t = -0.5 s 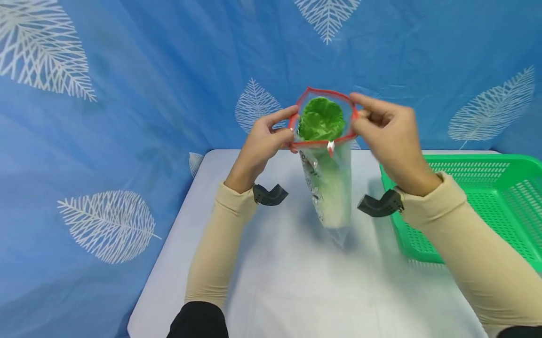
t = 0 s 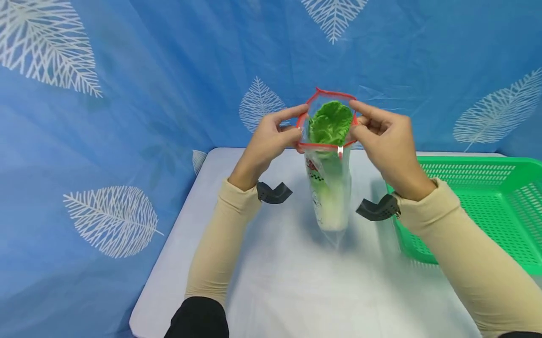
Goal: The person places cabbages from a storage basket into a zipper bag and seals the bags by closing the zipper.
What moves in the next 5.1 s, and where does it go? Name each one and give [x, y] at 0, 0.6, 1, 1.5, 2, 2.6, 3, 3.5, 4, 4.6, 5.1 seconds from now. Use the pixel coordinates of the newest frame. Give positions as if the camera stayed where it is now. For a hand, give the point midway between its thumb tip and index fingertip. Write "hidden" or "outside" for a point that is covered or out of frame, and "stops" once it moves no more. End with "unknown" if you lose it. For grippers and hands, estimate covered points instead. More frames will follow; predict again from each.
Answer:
clear red-trimmed zipper bag with cabbage: [329, 164] [297, 167] [281, 171] [256, 188] [298, 212] [302, 216] [299, 217] stops
left hand: [306, 117] [288, 120] [273, 129] [268, 151] [339, 192] [349, 205] [353, 217] [346, 263] [344, 255] [343, 262] [343, 264]

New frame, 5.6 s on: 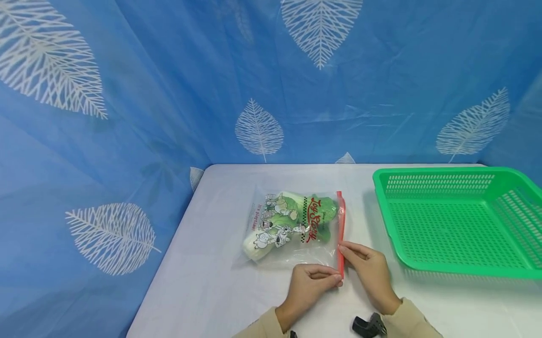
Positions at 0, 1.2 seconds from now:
right hand: [343, 246] [340, 202]

